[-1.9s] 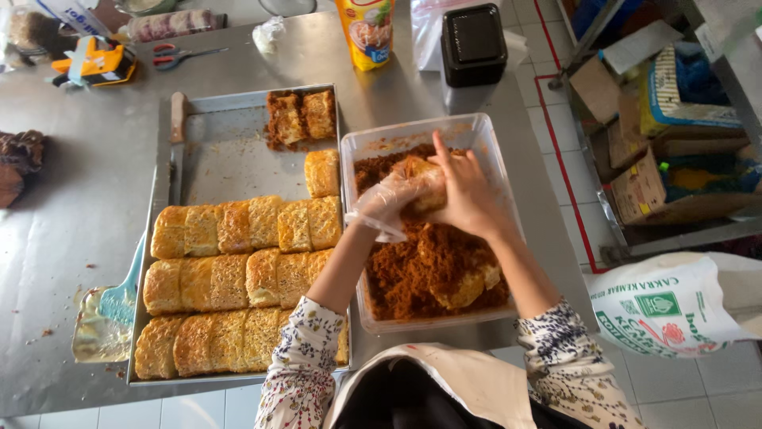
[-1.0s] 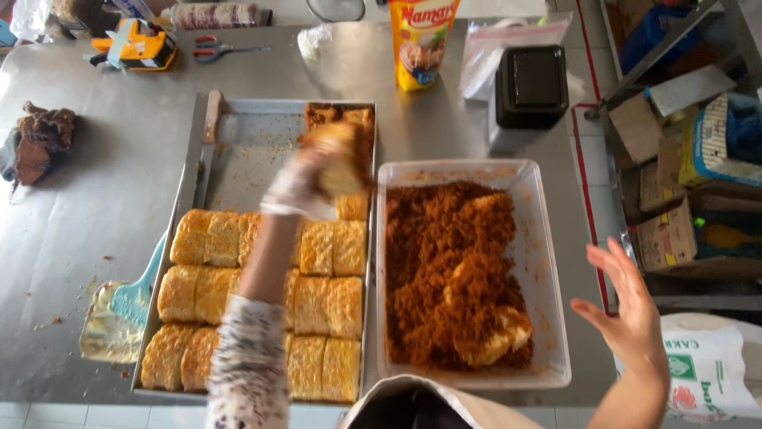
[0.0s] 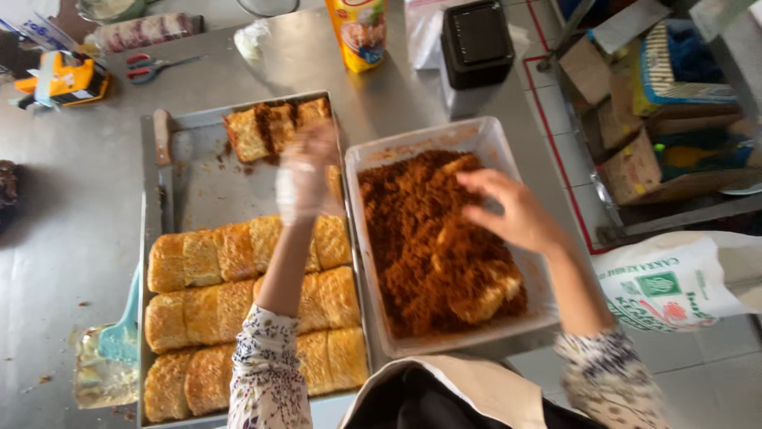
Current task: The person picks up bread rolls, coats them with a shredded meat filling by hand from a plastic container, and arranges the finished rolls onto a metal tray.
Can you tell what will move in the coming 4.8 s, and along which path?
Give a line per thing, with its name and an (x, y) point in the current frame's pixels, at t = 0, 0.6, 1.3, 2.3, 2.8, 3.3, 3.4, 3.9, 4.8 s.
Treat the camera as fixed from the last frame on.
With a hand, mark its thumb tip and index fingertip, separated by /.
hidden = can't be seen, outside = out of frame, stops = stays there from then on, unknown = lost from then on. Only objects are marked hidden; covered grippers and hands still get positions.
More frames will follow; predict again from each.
sesame bread roll with meat floss: (488, 292) (488, 292) (499, 296) (507, 293) (504, 297) (468, 256) (461, 244) (404, 207) (400, 236)
left hand: (315, 144)/(315, 139) (405, 273)/(435, 239) (502, 294)/(524, 266) (488, 336)/(522, 313) (490, 335)/(514, 321) (465, 276)/(452, 230) (454, 260)/(443, 222) (390, 195)/(394, 189) (378, 229)/(386, 209)
right hand: (464, 216)/(456, 182) (537, 262)/(532, 227) (546, 279)/(532, 254) (573, 289)/(565, 267) (574, 287)/(569, 265) (497, 310)/(535, 241) (489, 297)/(541, 235) (448, 232)/(443, 202) (383, 192)/(377, 189)

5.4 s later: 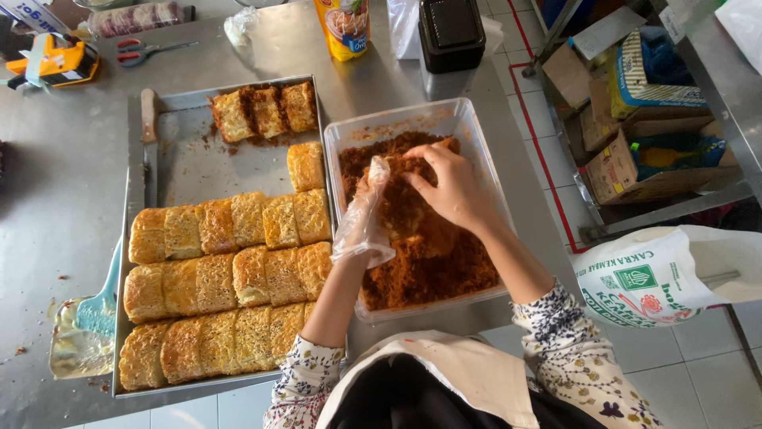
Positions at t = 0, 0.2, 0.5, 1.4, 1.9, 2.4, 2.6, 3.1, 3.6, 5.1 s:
sesame bread roll with meat floss: (400, 203) (405, 202) (397, 204) (379, 199) (383, 194) (390, 194) (385, 195) (385, 203) (372, 202) (400, 197)
left hand: (374, 184)/(372, 175) (371, 182)/(384, 173) (379, 173)/(384, 175) (362, 172)/(387, 173) (371, 180)/(384, 180) (357, 184)/(390, 179) (369, 219)/(370, 181) (345, 209)/(363, 180) (363, 196)/(359, 176) (375, 185)/(400, 183)
right hand: (408, 177)/(406, 156) (417, 179)/(409, 159) (396, 189)/(399, 170) (392, 212)/(392, 199) (390, 214)/(391, 204) (396, 199)/(391, 182) (430, 226)/(421, 215) (387, 286)/(381, 277) (400, 266)/(396, 265) (403, 177)/(398, 167)

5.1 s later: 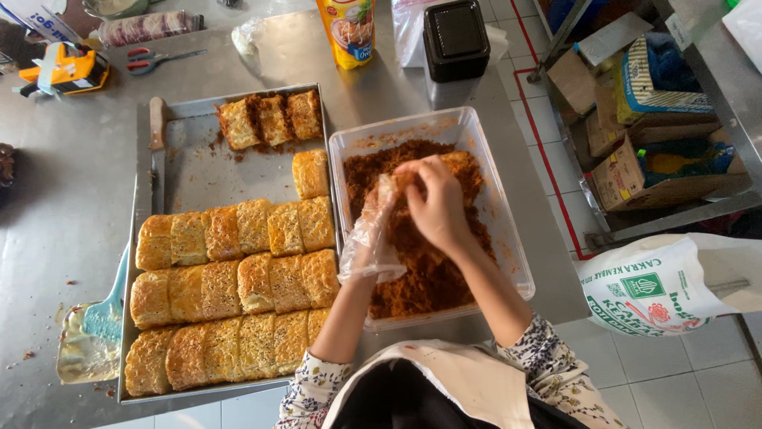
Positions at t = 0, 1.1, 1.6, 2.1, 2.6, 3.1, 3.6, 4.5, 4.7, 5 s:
sesame bread roll with meat floss: (400, 205) (385, 205) (385, 208) (384, 211) (392, 213) (384, 204) stops
left hand: (375, 194)/(399, 191) (365, 196)/(389, 193) (376, 196)/(379, 194) (371, 196)/(397, 192) (393, 208)/(384, 196) (367, 201)/(398, 198) (375, 201)/(392, 193) stops
right hand: (402, 185)/(397, 176) (390, 215)/(384, 204) (397, 221)/(395, 196) (389, 209)/(387, 199) (405, 194)/(403, 186) (388, 211)/(384, 196) (388, 207)/(385, 187) (403, 215)/(402, 200) (408, 199)/(404, 191) (395, 188)/(395, 180)

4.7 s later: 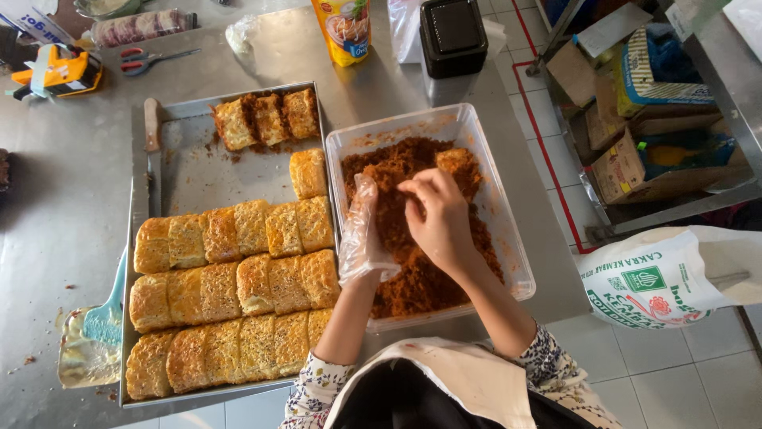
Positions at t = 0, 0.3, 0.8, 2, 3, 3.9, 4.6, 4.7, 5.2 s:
sesame bread roll with meat floss: (387, 201) (386, 204) (386, 206) (389, 203) (385, 205) (382, 200) (417, 196) (406, 196) (397, 204)
left hand: (375, 194)/(389, 192) (372, 195)/(392, 193) (367, 193)/(385, 195) (370, 193)/(388, 193) (370, 198)/(386, 199) (366, 200)/(379, 189) (330, 219)/(353, 181) (351, 244)/(369, 198) (374, 195)/(392, 194)
right hand: (406, 198)/(402, 190) (393, 187)/(393, 179) (383, 236)/(383, 202) (406, 194)/(400, 182) (393, 217)/(391, 205) (386, 227)/(402, 185) (436, 209)/(431, 176) (430, 204)/(424, 177) (401, 227)/(405, 199)

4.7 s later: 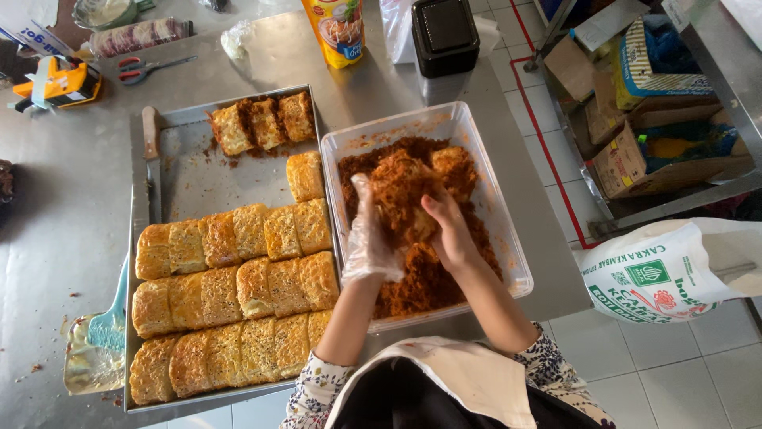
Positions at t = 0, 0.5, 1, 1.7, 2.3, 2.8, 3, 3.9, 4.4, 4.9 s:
sesame bread roll with meat floss: (404, 194) (395, 203) (386, 198) (386, 205) (387, 201) (391, 196) (392, 194) (385, 199) stops
left hand: (351, 244)/(367, 198) (371, 194)/(390, 193) (359, 201)/(388, 198) (371, 200)/(395, 189) (361, 203)/(391, 200) (378, 207)/(394, 197) (381, 208)/(395, 196) (373, 203)/(406, 202) (382, 205)/(407, 199) (379, 205)/(404, 202)
right hand: (427, 202)/(422, 175) (398, 225)/(402, 198) (401, 222)/(401, 206) (392, 200)/(385, 186) (386, 228)/(390, 202) (396, 231)/(385, 212) (399, 234)/(395, 215) (392, 195)/(393, 183) (390, 191)/(390, 184) (396, 207)/(388, 198)

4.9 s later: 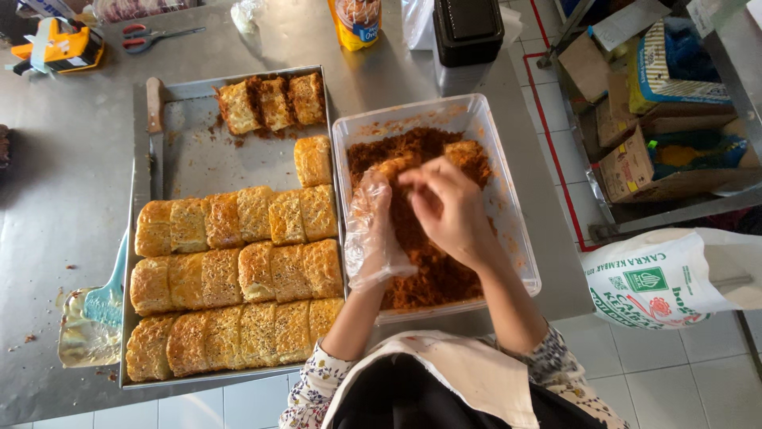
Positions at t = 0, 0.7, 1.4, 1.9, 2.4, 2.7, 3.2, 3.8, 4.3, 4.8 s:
sesame bread roll with meat floss: (394, 185) (399, 187) (392, 180) (389, 180) (387, 182) (389, 180) (385, 183) (379, 194) (377, 189) (244, 139)
left hand: (389, 192)/(414, 190) (442, 240)/(419, 199) (402, 210)/(365, 174) (421, 242)/(390, 188) (408, 228)/(388, 179) (430, 253)/(392, 182) (386, 192)/(406, 190) (325, 222)/(363, 184) (377, 192)/(390, 190) (247, 116)/(230, 104)
right hand: (408, 195)/(401, 185) (408, 201)/(411, 189) (410, 188)/(409, 175) (420, 217)/(415, 202) (417, 181)/(415, 177) (415, 177)/(411, 167) (400, 201)/(403, 180) (419, 216)/(418, 204) (409, 228)/(407, 214) (481, 204)/(482, 191)

